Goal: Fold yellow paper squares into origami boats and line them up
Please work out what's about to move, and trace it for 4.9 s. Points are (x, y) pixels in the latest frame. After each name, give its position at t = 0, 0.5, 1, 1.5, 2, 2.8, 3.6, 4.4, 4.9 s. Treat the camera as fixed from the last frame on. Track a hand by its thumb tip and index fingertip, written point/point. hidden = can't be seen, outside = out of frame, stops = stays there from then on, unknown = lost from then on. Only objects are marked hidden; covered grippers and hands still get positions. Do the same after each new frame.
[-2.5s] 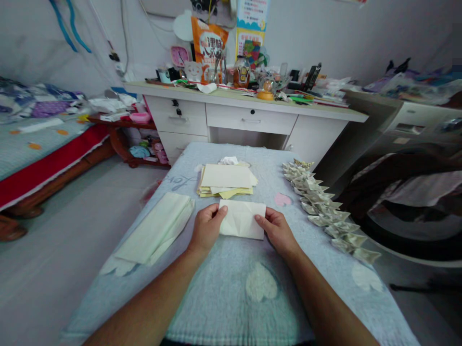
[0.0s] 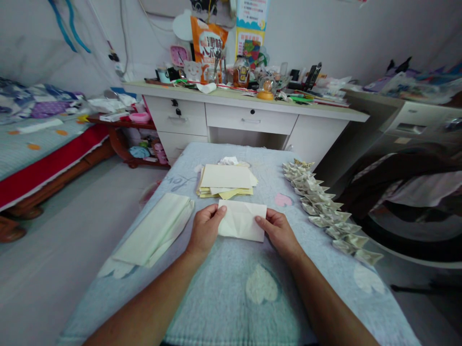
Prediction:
left hand: (226, 208)/(227, 217) (228, 209)/(227, 218) (230, 215)/(224, 223) (233, 219)/(230, 222) (232, 219)/(228, 221) (228, 216)/(228, 219) (226, 213)/(226, 213) (233, 232)/(235, 230) (231, 241)/(232, 229)
right hand: (256, 217)/(250, 212) (256, 217)/(250, 213) (258, 219)/(263, 228) (261, 222)/(263, 210) (246, 230)/(240, 226) (242, 233)/(237, 228) (240, 234)/(234, 228) (238, 240)/(235, 224) (240, 241)/(243, 215)

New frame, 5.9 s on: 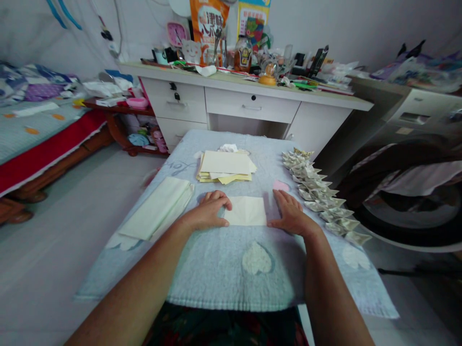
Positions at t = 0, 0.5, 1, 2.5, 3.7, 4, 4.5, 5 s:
pale yellow paper sheet: (243, 211) (242, 211) (244, 203) (240, 199) (240, 207) stops
left hand: (225, 225)/(230, 211) (227, 225)/(231, 211) (226, 194)/(225, 202) (234, 206)/(236, 198) (232, 215)/(231, 215) (231, 215)/(231, 214) (232, 217)/(231, 212) (231, 219)/(232, 219)
right hand: (270, 224)/(273, 192) (257, 233)/(250, 209) (264, 209)/(256, 207) (245, 222)/(242, 218) (246, 212)/(247, 215) (246, 214)/(249, 217) (246, 219)/(249, 220) (245, 228)/(246, 223)

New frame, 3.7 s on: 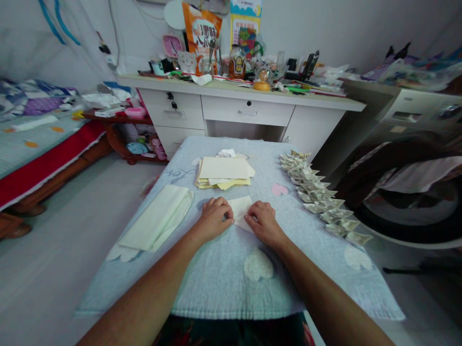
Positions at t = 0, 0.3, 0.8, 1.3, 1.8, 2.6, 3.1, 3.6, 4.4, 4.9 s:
left hand: (232, 220)/(231, 220) (232, 220)/(231, 220) (232, 222)/(232, 218) (232, 225)/(232, 225) (236, 228)/(235, 226) (235, 223)/(234, 223) (234, 222)/(243, 221) stops
right hand: (246, 216)/(247, 220) (246, 219)/(250, 221) (247, 224)/(250, 224) (246, 233)/(246, 229) (253, 227)/(251, 228) (252, 219)/(254, 223) (252, 219)/(254, 217) (243, 221)/(249, 218) (261, 229)/(255, 198) (255, 214)/(256, 200)

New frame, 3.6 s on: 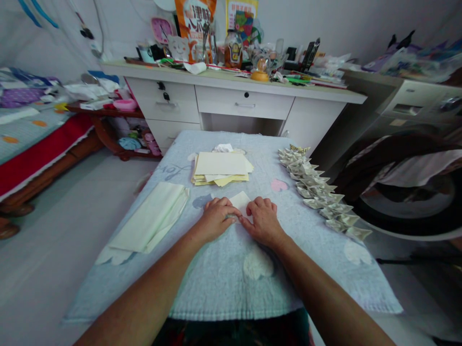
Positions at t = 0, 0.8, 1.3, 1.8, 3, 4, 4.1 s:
pale yellow paper sheet: (241, 205) (245, 209) (246, 210) (241, 209) (242, 217) stops
left hand: (235, 218)/(242, 217) (232, 220)/(242, 217) (231, 220)/(240, 215) (232, 219)/(234, 187) (235, 211)/(235, 191) (237, 214)/(238, 202) (236, 214)/(237, 202)
right hand: (241, 218)/(247, 215) (260, 225)/(253, 194) (254, 210)/(255, 196) (251, 211)/(251, 196) (250, 206)/(249, 196) (251, 207)/(248, 207) (251, 211)/(246, 211)

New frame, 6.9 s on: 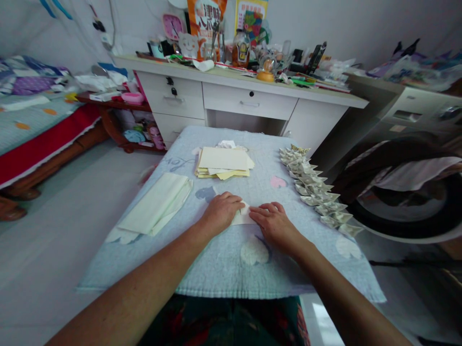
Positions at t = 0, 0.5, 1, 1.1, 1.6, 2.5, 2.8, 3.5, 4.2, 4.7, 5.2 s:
left hand: (240, 210)/(246, 208) (237, 210)/(245, 208) (237, 214)/(244, 209) (237, 216)/(243, 209) (236, 228)/(244, 210) (237, 227)/(244, 210) (237, 228)/(244, 210) (230, 220)/(238, 215) (234, 215)/(235, 217) (237, 218)/(237, 220) (236, 216)/(233, 218)
right hand: (258, 222)/(247, 216) (275, 232)/(267, 228) (248, 229)/(245, 215) (248, 228)/(245, 215) (248, 226)/(245, 215) (244, 224)/(244, 215) (242, 225)/(244, 214) (248, 221)/(244, 218) (249, 212)/(249, 213) (245, 217)/(240, 216) (249, 213)/(250, 214)

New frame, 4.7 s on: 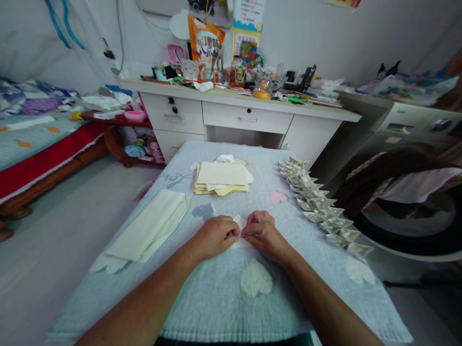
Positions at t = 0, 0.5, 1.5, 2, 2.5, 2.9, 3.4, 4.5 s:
pale yellow paper sheet: (240, 234) (241, 233) (239, 233) (237, 234) (232, 235) (235, 233) (239, 233) (244, 206)
left hand: (236, 238)/(236, 240) (236, 235)/(232, 238) (228, 233)/(218, 235) (222, 232)/(226, 237) (218, 229)/(224, 234) (229, 236)/(226, 234) (225, 235)/(228, 225) (240, 221)/(237, 216)
right hand: (245, 236)/(239, 236) (249, 232)/(250, 233) (253, 227)/(258, 231) (250, 232)/(246, 234) (235, 232)/(243, 231) (239, 231)/(247, 227) (264, 229)/(267, 220) (250, 223)/(249, 215)

